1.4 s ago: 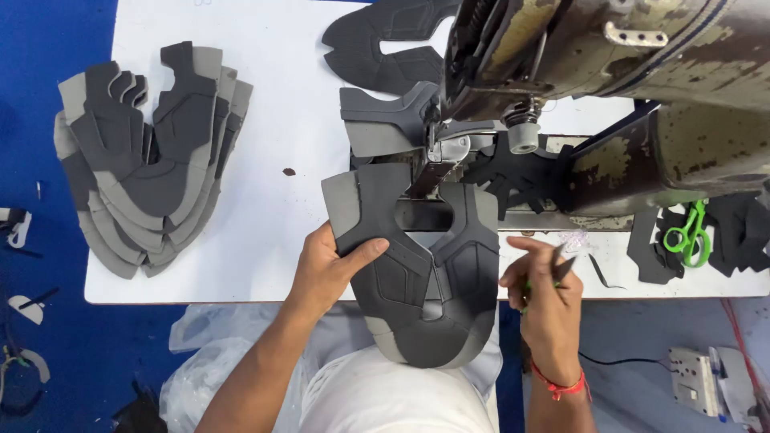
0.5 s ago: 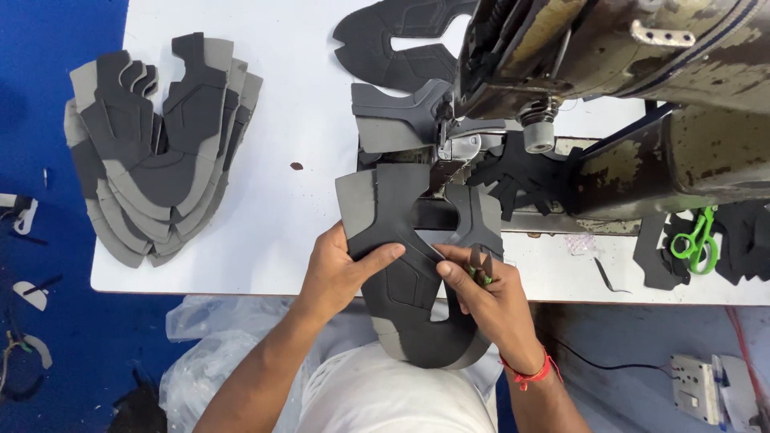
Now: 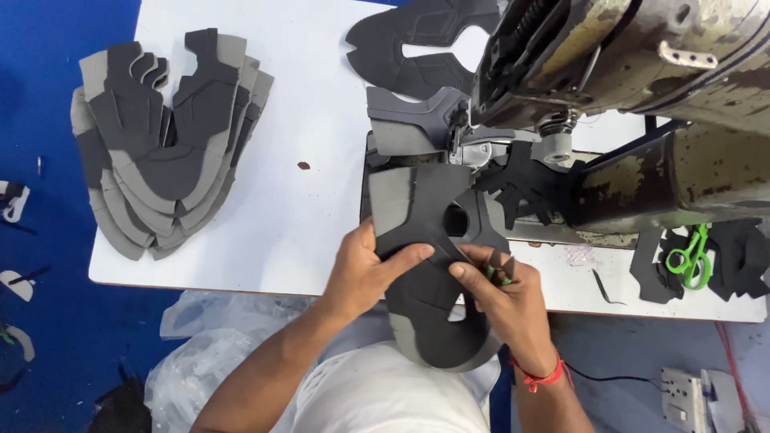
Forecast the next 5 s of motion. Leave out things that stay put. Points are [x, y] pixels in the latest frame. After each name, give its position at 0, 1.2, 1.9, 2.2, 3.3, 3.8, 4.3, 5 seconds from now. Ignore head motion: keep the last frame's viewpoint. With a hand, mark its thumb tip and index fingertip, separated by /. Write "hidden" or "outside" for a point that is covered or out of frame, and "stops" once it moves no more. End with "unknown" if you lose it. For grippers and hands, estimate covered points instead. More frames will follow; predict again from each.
black and grey shoe upper: [431, 277] [456, 274] [457, 219] [448, 185] [449, 155] [440, 131] [426, 134] [409, 120]
green-handled thread snips: [498, 271] [515, 318] [508, 290] [514, 267] [518, 211] [507, 184] [497, 183] [494, 178]
left hand: [426, 251]/[420, 227] [443, 242]/[434, 211] [448, 210]/[440, 211] [448, 172]/[444, 176] [435, 174]/[417, 149] [438, 128]/[442, 100] [445, 139]/[435, 95] [449, 151]/[444, 111]
right hand: [456, 268]/[454, 253] [473, 305]/[479, 293] [471, 280]/[478, 270] [474, 258]/[479, 248] [478, 207]/[480, 202] [469, 180]/[469, 190] [461, 173]/[456, 191] [461, 167]/[450, 178]

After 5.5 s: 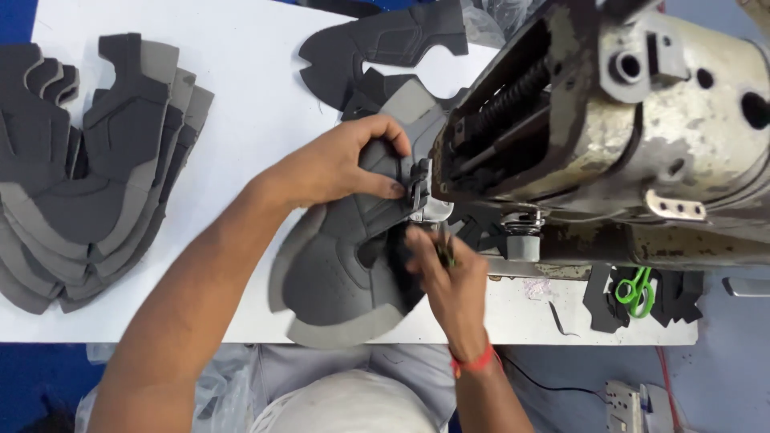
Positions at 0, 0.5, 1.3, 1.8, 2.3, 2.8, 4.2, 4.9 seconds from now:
black and grey shoe upper: [359, 247] [436, 268] [409, 259] [439, 326] [439, 326] [439, 326] [409, 237] [408, 209]
black and grey shoe upper: [375, 94] [375, 94] [277, 176] [368, 60] [294, 88] [299, 97] [316, 80] [316, 80]
green-handled thread snips: [445, 249] [521, 336] [520, 299] [568, 324] [374, 230] [348, 254] [476, 272] [490, 242]
left hand: [399, 197]/[404, 158] [402, 200]/[388, 177] [288, 164]/[353, 177] [243, 103]/[239, 72] [243, 165]/[230, 117] [237, 165]/[230, 108] [413, 252]/[402, 200] [427, 232]/[402, 156]
right hand: [417, 235]/[410, 241] [483, 303]/[533, 268] [473, 285]/[483, 275] [535, 295]/[562, 276] [336, 227]/[374, 206] [298, 241]/[339, 233] [440, 261]/[459, 219] [460, 223]/[458, 225]

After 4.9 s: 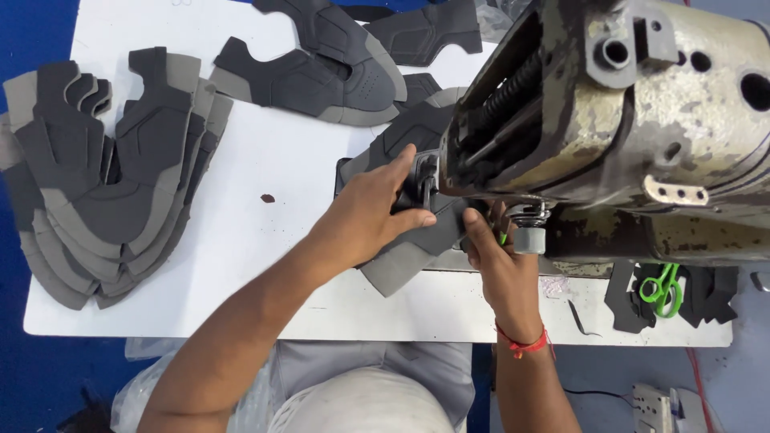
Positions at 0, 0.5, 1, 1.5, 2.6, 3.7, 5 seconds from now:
black and grey shoe upper: [415, 198] [417, 199] [418, 205] [406, 205] [417, 206] [416, 189] [388, 178]
green-handled thread snips: [500, 231] [500, 234] [504, 236] [496, 226] [484, 233] [486, 248] [515, 272]
left hand: [434, 221]/[408, 146] [434, 221]/[401, 149] [448, 253]/[425, 173] [426, 235]/[410, 180] [403, 183]/[435, 170] [412, 212]/[408, 159] [406, 312]/[410, 283]
right hand: [469, 212]/[467, 214] [471, 217]/[477, 237] [470, 222]/[472, 215] [461, 226]/[459, 220] [441, 225]/[452, 218] [454, 229]/[458, 205] [499, 255]/[511, 258]

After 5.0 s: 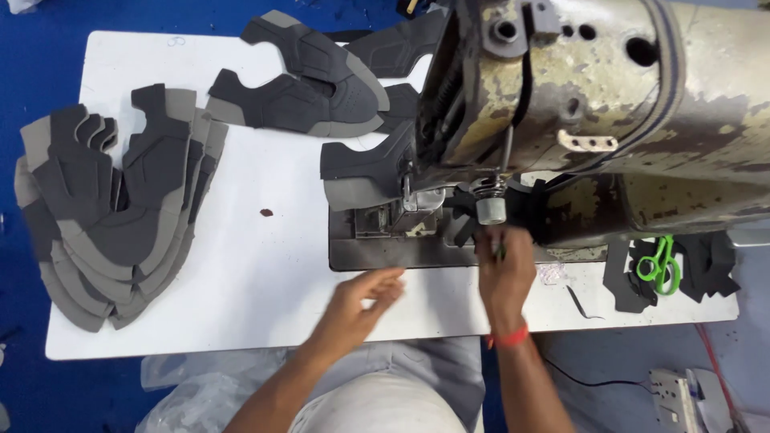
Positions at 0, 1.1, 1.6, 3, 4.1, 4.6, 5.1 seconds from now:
black and grey shoe upper: [120, 208] [132, 214] [99, 212] [384, 316] stops
green-handled thread snips: [499, 249] [460, 324] [452, 330] [540, 358] [448, 301] [442, 299] [441, 298]
black Y-shaped overlay piece: hidden [412, 312] [412, 304] [497, 266] [369, 255] stops
left hand: [400, 294]/[403, 269] [122, 213]/[82, 230] [100, 202]/[10, 196] [383, 297]/[373, 260] [354, 277]/[358, 266] [352, 268]/[345, 282] [349, 272]/[351, 276]
right hand: [484, 236]/[493, 236] [439, 319]/[427, 312] [429, 331]/[421, 321] [505, 330]/[514, 307] [424, 296]/[416, 278] [412, 297]/[406, 279] [402, 299]/[402, 284]

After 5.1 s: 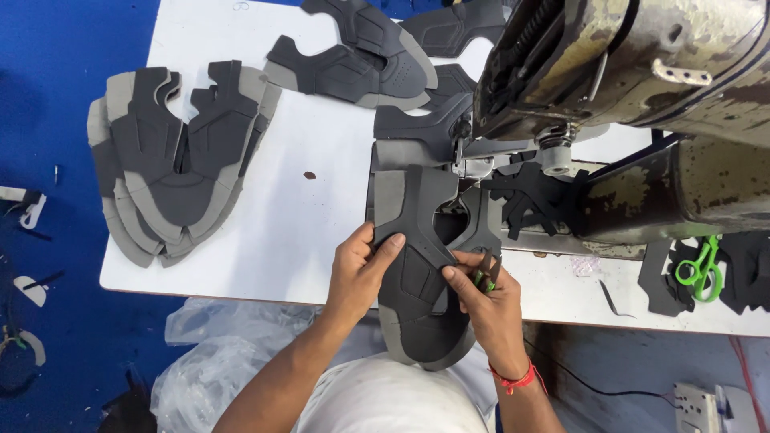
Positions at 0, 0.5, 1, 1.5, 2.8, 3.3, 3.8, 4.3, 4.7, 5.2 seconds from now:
black and grey shoe upper: [431, 280] [431, 283] [440, 287] [446, 287] [436, 289] [432, 290] [448, 290] [464, 302] [465, 299] [462, 288]
green-handled thread snips: [487, 273] [484, 276] [533, 293] [544, 300] [551, 297] [489, 277] [513, 296] [522, 329] [520, 324] [519, 311]
black Y-shaped overlay piece: [416, 224] [413, 231] [398, 223] [397, 223] [399, 232] [405, 236] [438, 245] [467, 268] [465, 262] [460, 245]
left hand: [400, 238]/[400, 244] [424, 254]/[418, 249] [414, 249]/[411, 239] [415, 250]/[409, 241] [414, 258]/[410, 249] [421, 263]/[417, 253] [440, 271]/[435, 255] [453, 271]/[446, 248] [452, 260]/[445, 242] [450, 233]/[446, 230]
right hand: [448, 271]/[447, 257] [447, 273]/[449, 260] [497, 287]/[497, 275] [506, 291]/[512, 272] [520, 280]/[530, 266] [459, 272]/[450, 258] [471, 286]/[473, 270] [485, 314]/[489, 298] [482, 312]/[487, 297] [482, 300]/[487, 286]

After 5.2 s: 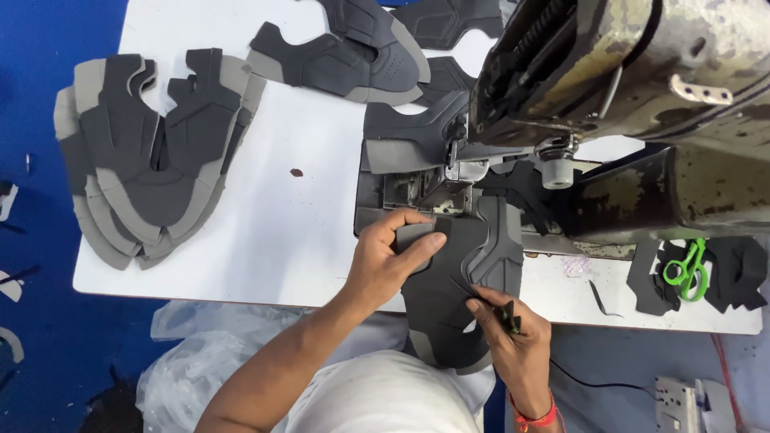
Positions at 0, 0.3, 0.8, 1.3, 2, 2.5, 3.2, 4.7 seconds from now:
black and grey shoe upper: [451, 295] [448, 282] [443, 268] [445, 262] [427, 222] [404, 221] [393, 207] [449, 212]
green-handled thread snips: [509, 318] [516, 299] [513, 276] [517, 257] [511, 205] [494, 201] [490, 190] [552, 246]
black Y-shaped overlay piece: [450, 250] [449, 234] [450, 214] [451, 197] [448, 165] [452, 169] [447, 164] [402, 130]
left hand: [441, 239]/[436, 235] [443, 205]/[433, 209] [444, 179]/[437, 180] [442, 194]/[435, 178] [433, 144]/[432, 133] [432, 154]/[423, 109] [439, 163]/[428, 128] [329, 51]/[326, 57]
right hand: [472, 305]/[477, 290] [474, 287]/[478, 273] [471, 268]/[475, 254] [474, 251]/[474, 240] [469, 203]/[476, 203] [455, 197]/[464, 194] [452, 184]/[467, 175] [507, 235]/[529, 207]

